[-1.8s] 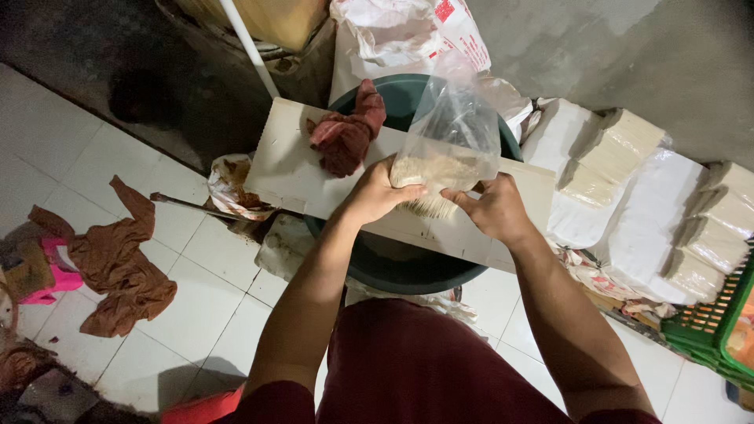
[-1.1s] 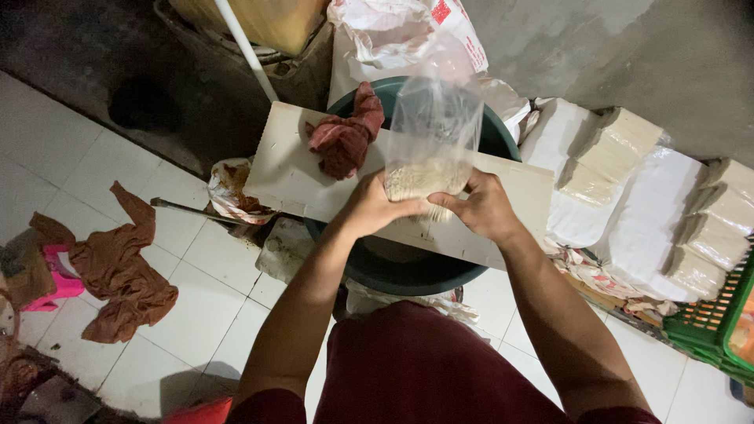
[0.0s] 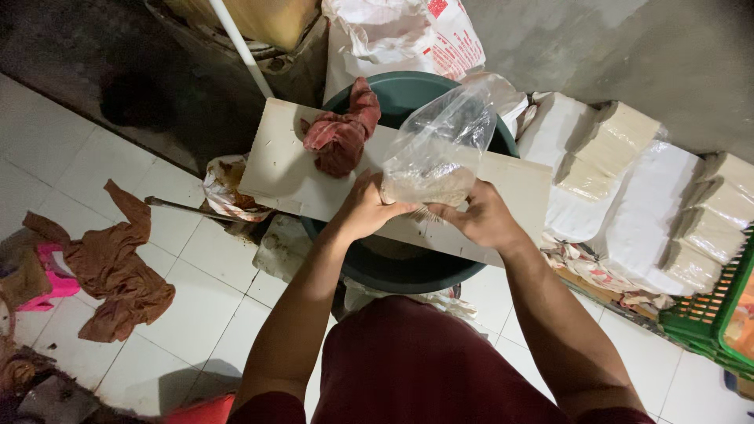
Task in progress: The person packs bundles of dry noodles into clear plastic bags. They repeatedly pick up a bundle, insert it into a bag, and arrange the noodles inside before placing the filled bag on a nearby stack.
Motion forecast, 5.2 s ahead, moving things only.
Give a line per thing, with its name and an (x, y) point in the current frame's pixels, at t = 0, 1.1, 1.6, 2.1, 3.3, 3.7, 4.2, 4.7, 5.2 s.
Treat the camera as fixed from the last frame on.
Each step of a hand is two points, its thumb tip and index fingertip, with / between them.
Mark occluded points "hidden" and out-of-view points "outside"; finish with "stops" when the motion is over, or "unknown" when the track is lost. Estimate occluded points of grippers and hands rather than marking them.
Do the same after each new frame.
left hand: (417, 205)/(411, 183) (429, 202)/(412, 167) (417, 192)/(412, 174) (427, 201)/(416, 168) (422, 195)/(422, 174) (424, 197)/(413, 171) (416, 207)/(408, 184) (421, 189)/(416, 162) (415, 201)/(402, 167)
right hand: (431, 209)/(430, 187) (427, 199)/(433, 173) (429, 198)/(440, 169) (424, 198)/(430, 183) (435, 201)/(433, 173) (425, 198)/(426, 173) (433, 209)/(428, 184) (436, 194)/(439, 171) (435, 200)/(430, 179)

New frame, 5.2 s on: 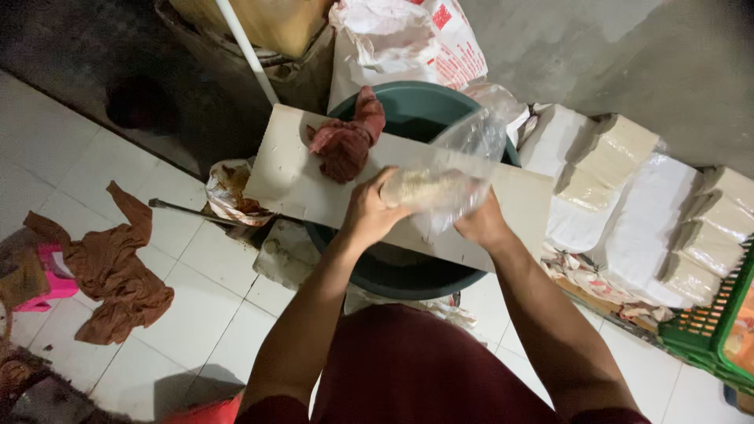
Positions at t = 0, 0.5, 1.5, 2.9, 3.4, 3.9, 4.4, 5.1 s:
clear plastic bag of dry noodles: (424, 193) (424, 233) (436, 178) (415, 194) (432, 183) (415, 191) (420, 198) (469, 289)
left hand: (418, 206)/(406, 173) (420, 207)/(417, 199) (428, 178)/(422, 147) (416, 203)/(408, 177) (414, 197)/(415, 174) (411, 204)/(408, 181) (415, 192)/(415, 181) (446, 292)/(441, 272)
right hand: (438, 206)/(433, 185) (446, 193)/(432, 185) (442, 188)/(447, 168) (418, 201)/(420, 182) (422, 209)/(431, 162) (415, 201)/(415, 178) (428, 187)/(425, 173) (494, 268)/(501, 257)

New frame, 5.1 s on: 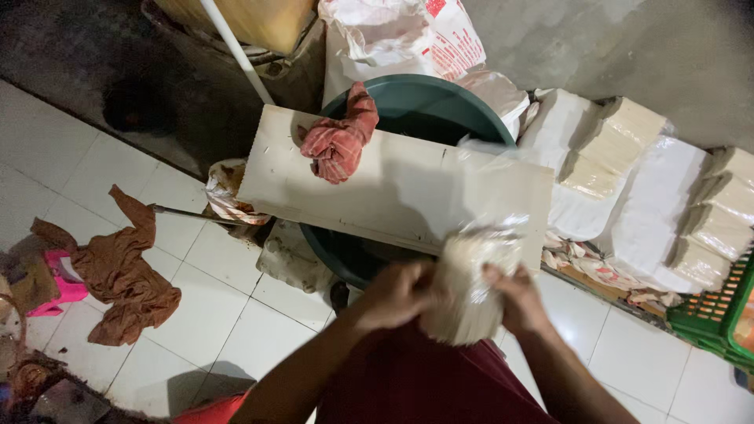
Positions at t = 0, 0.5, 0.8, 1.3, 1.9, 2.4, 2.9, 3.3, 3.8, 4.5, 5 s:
clear plastic bag of dry noodles: (469, 286) (524, 242) (450, 274) (445, 281) (431, 191) (438, 294) (435, 187) (430, 190) (434, 191) (433, 192) (440, 175)
left hand: (445, 291)/(440, 270) (411, 277)/(405, 251) (444, 247)/(442, 243) (449, 291)/(443, 260) (426, 200)/(422, 180) (429, 301)/(437, 285) (426, 197)/(422, 168) (425, 182)/(417, 155) (441, 204)/(425, 173) (430, 201)/(422, 178) (435, 180)/(427, 147)
right hand: (493, 263)/(501, 251) (555, 232)/(525, 222) (470, 243)/(460, 230) (457, 274)/(444, 261) (442, 197)/(443, 175) (449, 286)/(441, 260) (439, 200)/(438, 165) (442, 184)/(445, 157) (429, 202)/(436, 173) (439, 201)/(434, 183) (448, 179)/(443, 156)

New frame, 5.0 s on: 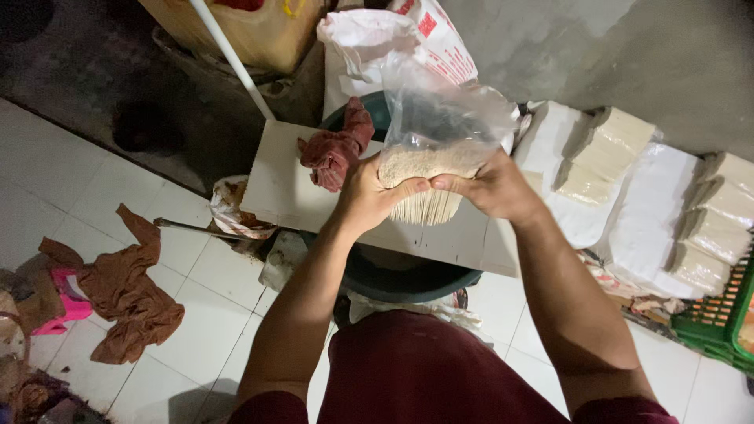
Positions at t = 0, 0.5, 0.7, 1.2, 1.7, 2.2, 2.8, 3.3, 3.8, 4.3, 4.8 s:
clear plastic bag of dry noodles: (429, 180) (427, 194) (422, 193) (422, 198) (431, 190) (432, 215) (430, 296) (430, 277) (440, 288) (424, 225) (390, 199)
left hand: (424, 185)/(416, 155) (416, 191)/(419, 176) (410, 174)/(410, 166) (422, 207)/(412, 180) (426, 206)/(420, 175) (419, 215)/(419, 195) (417, 283)/(405, 307) (418, 272)/(421, 260) (430, 286)/(429, 267) (412, 232)/(417, 224) (363, 209)/(361, 180)
right hand: (437, 184)/(431, 163) (423, 207)/(429, 162) (425, 195)/(422, 166) (426, 201)/(431, 176) (439, 202)/(436, 162) (436, 214)/(433, 203) (453, 287)/(446, 286) (445, 269)/(440, 253) (459, 258)/(440, 252) (430, 234)/(450, 201) (425, 199)/(415, 173)

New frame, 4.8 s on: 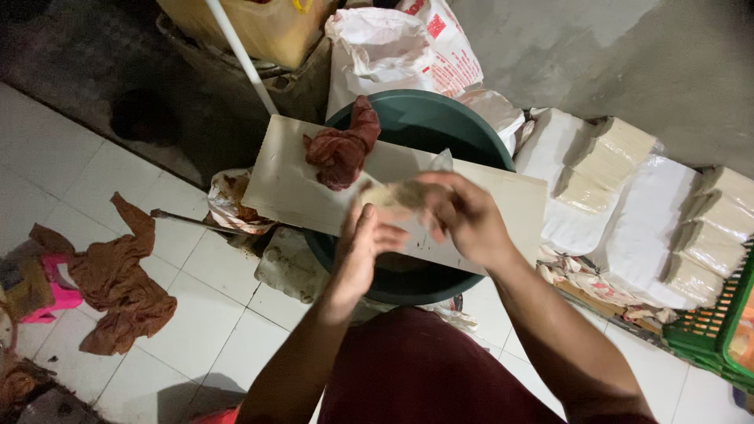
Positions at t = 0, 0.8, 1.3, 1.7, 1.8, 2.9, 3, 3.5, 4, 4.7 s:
clear plastic bag of dry noodles: (398, 200) (420, 190) (402, 203) (427, 192) (430, 190) (574, 387) (569, 418) outside outside (729, 300)
left hand: (371, 210)/(368, 180) (411, 218)/(404, 191) (397, 204)/(386, 185) (424, 216)/(416, 186) (428, 213)/(419, 181) (592, 371)/(584, 325) (583, 393)/(569, 349) outside/(594, 417) (744, 423)/(709, 381) (721, 294)/(718, 261)
right hand: (434, 202)/(425, 176) (451, 222)/(458, 167) (412, 212)/(417, 174) (427, 217)/(431, 186) (430, 214)/(432, 188) (588, 389)/(571, 316) (586, 418)/(579, 341) outside/(627, 403) outside (736, 307)/(723, 302)

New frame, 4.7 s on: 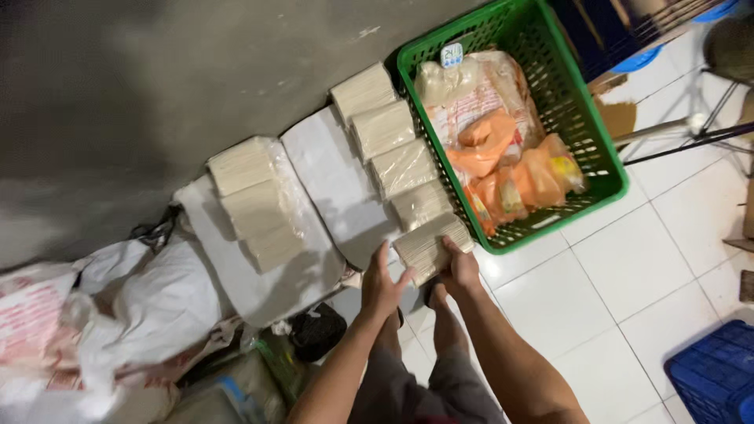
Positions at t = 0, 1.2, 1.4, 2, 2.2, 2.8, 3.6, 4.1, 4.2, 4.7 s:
clear plastic bag of dry noodles: (432, 246) (426, 207) stops
clear plastic bag of dry noodles: (256, 208) (256, 208) (259, 217) (263, 241) (286, 337) outside outside outside outside outside
left hand: (413, 269)/(385, 239) (281, 228)/(268, 245) (264, 221)/(261, 239) (266, 248)/(259, 245) (279, 337)/(276, 313) outside outside outside outside outside
right hand: (446, 238)/(442, 232) (410, 247)/(415, 242) (401, 248)/(406, 243) (401, 268)/(400, 260) (346, 305)/(343, 283) outside outside outside outside outside

